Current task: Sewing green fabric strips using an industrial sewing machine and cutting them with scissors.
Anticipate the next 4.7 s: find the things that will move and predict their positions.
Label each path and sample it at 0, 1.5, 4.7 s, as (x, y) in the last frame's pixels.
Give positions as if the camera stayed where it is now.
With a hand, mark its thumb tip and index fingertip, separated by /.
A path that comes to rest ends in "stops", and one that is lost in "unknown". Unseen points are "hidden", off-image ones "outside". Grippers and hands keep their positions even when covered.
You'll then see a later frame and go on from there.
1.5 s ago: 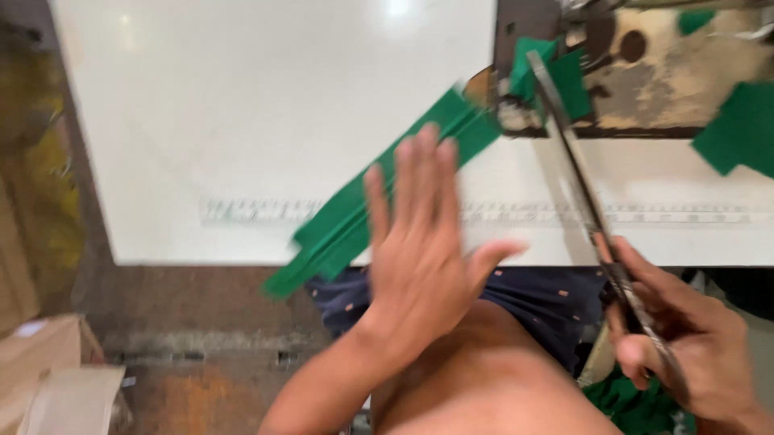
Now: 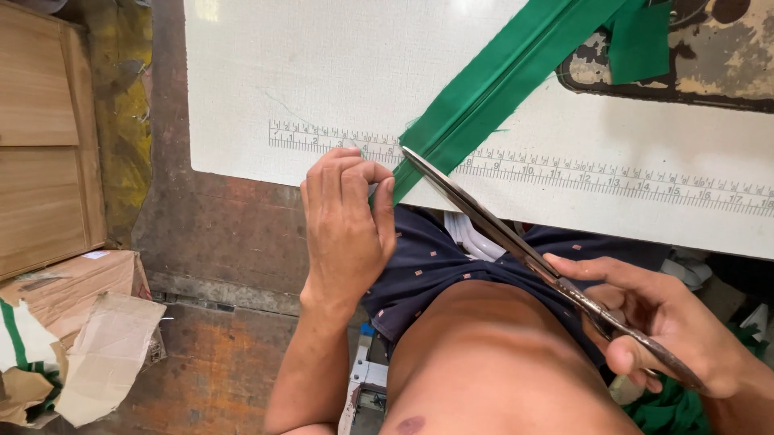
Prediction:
large metal scissors: (550, 278) outside outside
green zipper with sewn fabric panels: (502, 85) (510, 65) hidden
left hand: (385, 180)/(382, 180) (424, 209)/(411, 164) (664, 285)/(664, 202)
right hand: (602, 349)/(550, 263) (738, 313)/outside outside

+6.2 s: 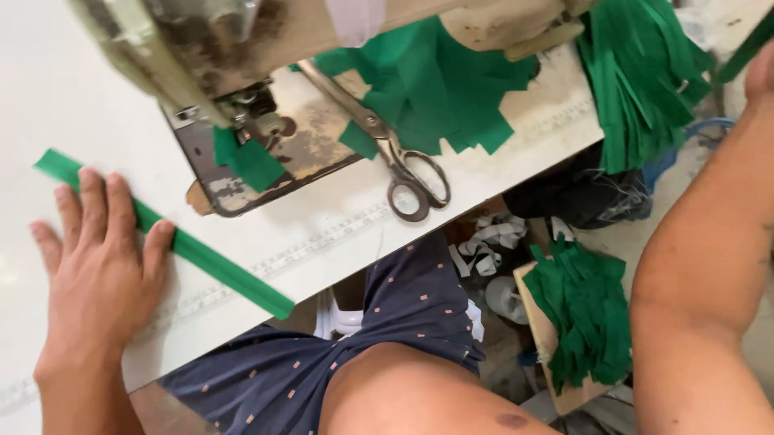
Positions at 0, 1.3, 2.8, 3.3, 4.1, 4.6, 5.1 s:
narrow green zipper: (169, 236) (190, 246) stops
green fabric strip: hidden (530, 132) (303, 288) (294, 296) (302, 304) (310, 302) (310, 318)
left hand: (168, 222)/(114, 178) (249, 300)/(281, 265) (279, 304)/(259, 302) (278, 325)/(281, 306) (275, 314)/(261, 342) (258, 331)/(241, 307) (286, 318)/(290, 331)

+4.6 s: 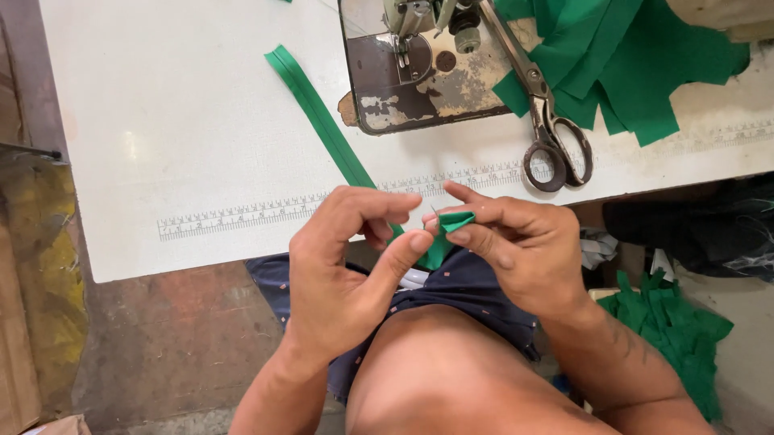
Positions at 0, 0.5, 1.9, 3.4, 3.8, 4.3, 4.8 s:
narrow green zipper: (341, 151) (341, 151) (341, 151) (341, 151) (341, 151) (340, 146) (407, 145)
green fabric strip: (447, 230) (453, 241) (394, 246) (356, 194) (355, 194) (353, 189) (409, 189)
left hand: (424, 230)/(415, 204) (444, 230)/(443, 244) (339, 180)/(338, 188) (302, 109)/(300, 113) (307, 110)/(285, 88) (335, 143)/(296, 109) (406, 144)/(378, 102)
right hand: (451, 233)/(449, 217) (449, 243)/(454, 237) (424, 295)/(429, 300) (404, 278)/(422, 287) (401, 280)/(420, 288) (408, 278)/(422, 285) (433, 310)/(448, 302)

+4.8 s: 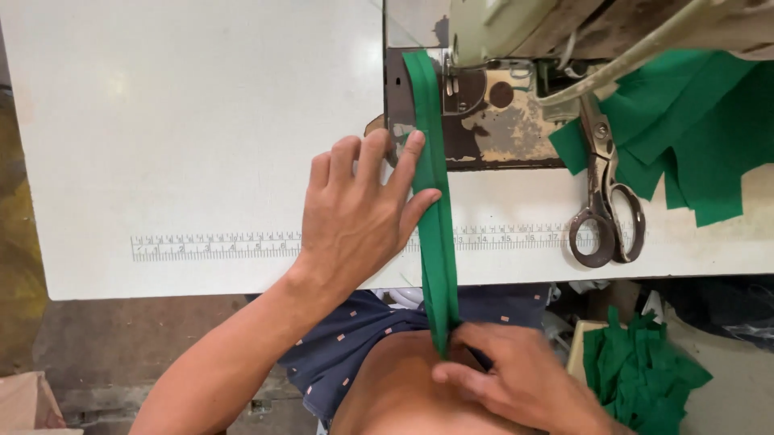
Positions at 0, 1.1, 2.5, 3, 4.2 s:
narrow green zipper: (439, 187) (438, 183) (459, 175) stops
green fabric strip: (432, 236) (434, 230) (441, 217) (440, 211) (442, 207)
left hand: (439, 188)/(415, 137) (440, 183)/(418, 128) (460, 160)/(442, 76) (460, 155)/(440, 63) (450, 140)/(453, 99)
right hand: (437, 371)/(453, 356) (429, 222)/(427, 168) (441, 189)/(451, 125) stops

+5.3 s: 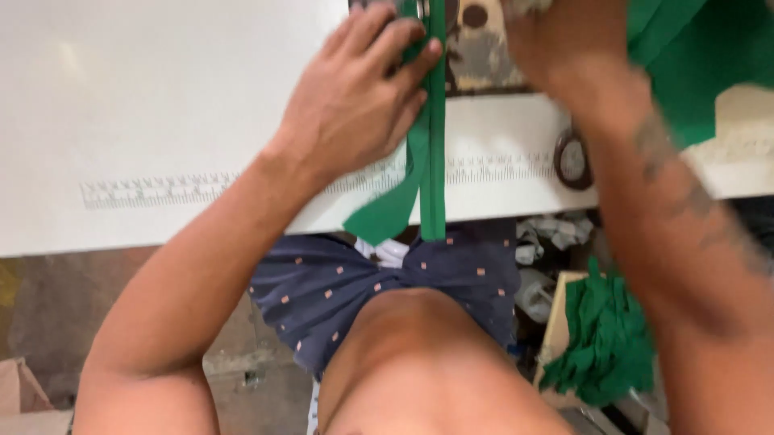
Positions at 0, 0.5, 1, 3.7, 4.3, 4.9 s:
narrow green zipper: (435, 109) (438, 94) (438, 90) (440, 104) (452, 110) (456, 127)
green fabric strip: (415, 145) (414, 131) (412, 127) (417, 138) (417, 129) (421, 146)
left hand: (431, 98)/(435, 44) (425, 81)/(435, 33) (419, 80)/(431, 33) (426, 94)/(433, 44) (425, 141)/(423, 85) (435, 230)/(405, 241)

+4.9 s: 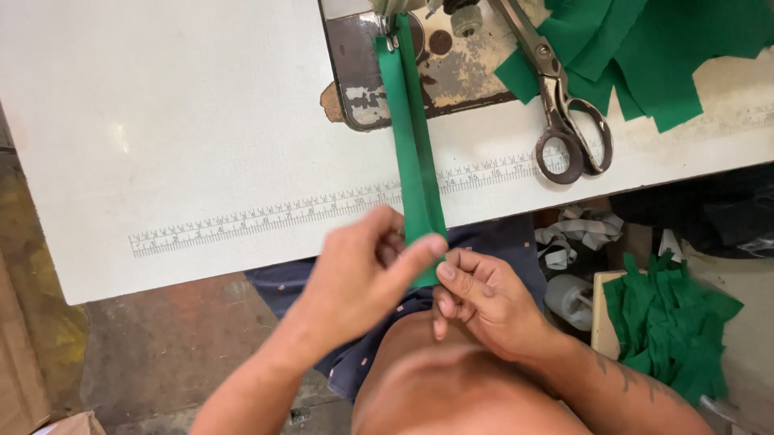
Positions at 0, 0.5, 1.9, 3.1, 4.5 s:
narrow green zipper: (422, 133) (422, 133) (417, 123) (407, 117) (411, 107)
green fabric strip: (411, 163) (421, 151) (408, 155) (405, 148) (403, 114)
left hand: (432, 236)/(408, 250) (438, 247)/(419, 237) (414, 150)/(406, 113) (417, 157)/(396, 109) (414, 185)/(407, 156)
right hand: (441, 272)/(442, 289) (438, 223)/(440, 228) (423, 265)/(423, 281) (410, 200)/(402, 129) (417, 218)/(417, 190)

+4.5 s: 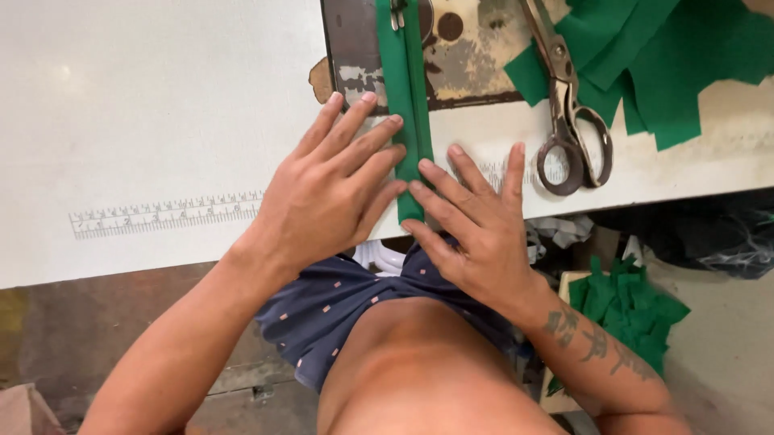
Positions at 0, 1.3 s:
left hand: (407, 184)/(402, 151) (383, 180)/(406, 155)
right hand: (405, 218)/(408, 188) (415, 218)/(416, 230)

